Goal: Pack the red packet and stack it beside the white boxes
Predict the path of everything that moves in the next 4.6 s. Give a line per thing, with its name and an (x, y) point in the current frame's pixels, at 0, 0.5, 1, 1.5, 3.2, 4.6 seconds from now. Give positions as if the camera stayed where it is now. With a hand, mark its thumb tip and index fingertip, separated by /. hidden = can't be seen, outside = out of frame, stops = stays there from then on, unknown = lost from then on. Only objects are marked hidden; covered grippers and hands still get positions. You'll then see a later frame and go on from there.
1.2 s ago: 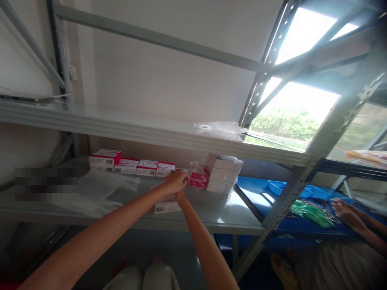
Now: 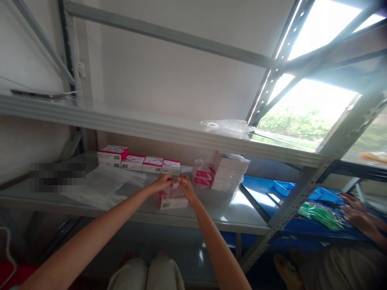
red and white packet box: (174, 197) (174, 197) (174, 197) (174, 197) (171, 192) (205, 166)
clear plastic bag: (174, 191) (172, 191) (173, 191) (172, 191) (170, 189) (204, 165)
left hand: (173, 183)/(174, 185) (170, 179)/(174, 178) (168, 178)/(171, 179) (156, 184)/(159, 186) unknown
right hand: (178, 178)/(177, 183) (180, 182)/(174, 182) (181, 180)/(181, 182) (191, 196)/(192, 200) (178, 196)/(179, 185) (212, 170)/(213, 161)

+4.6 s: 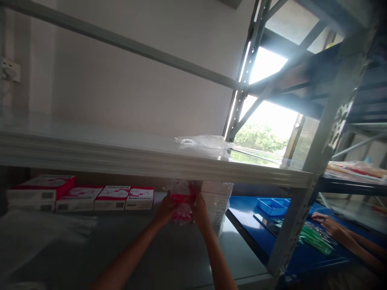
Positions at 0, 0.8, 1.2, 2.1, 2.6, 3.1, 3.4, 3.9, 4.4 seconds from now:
left hand: (180, 204)/(179, 195) (182, 219)/(177, 200) (182, 219)/(177, 200) (178, 218)/(177, 199) (179, 217)/(177, 200) (179, 214)/(177, 198) (180, 214)/(176, 198) (176, 212)/(172, 197) (177, 212)/(176, 199)
right hand: (191, 199)/(193, 186) (192, 216)/(194, 198) (191, 216)/(194, 198) (190, 215)/(193, 198) (188, 214)/(193, 198) (187, 213)/(192, 198) (185, 213)/(191, 198) (187, 213)/(193, 199) (192, 214)/(189, 210)

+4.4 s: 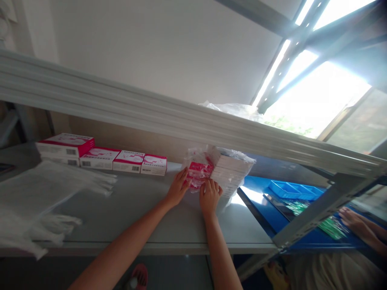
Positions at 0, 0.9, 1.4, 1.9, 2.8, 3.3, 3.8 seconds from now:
clear plastic bag: (50, 188) (50, 188) (57, 187) (67, 186) (120, 192) (135, 182) (127, 185)
left hand: (190, 182)/(190, 169) (112, 207)/(119, 197) (20, 220)/(19, 222) outside (81, 191)/(88, 191) (89, 208)/(94, 209) (78, 216)/(86, 217)
right hand: (205, 185)/(202, 181) (172, 211)/(172, 209) (175, 210)/(173, 207) (182, 210)/(175, 204) (96, 227)/(120, 197) (120, 224)/(120, 207) (115, 243)/(108, 229)

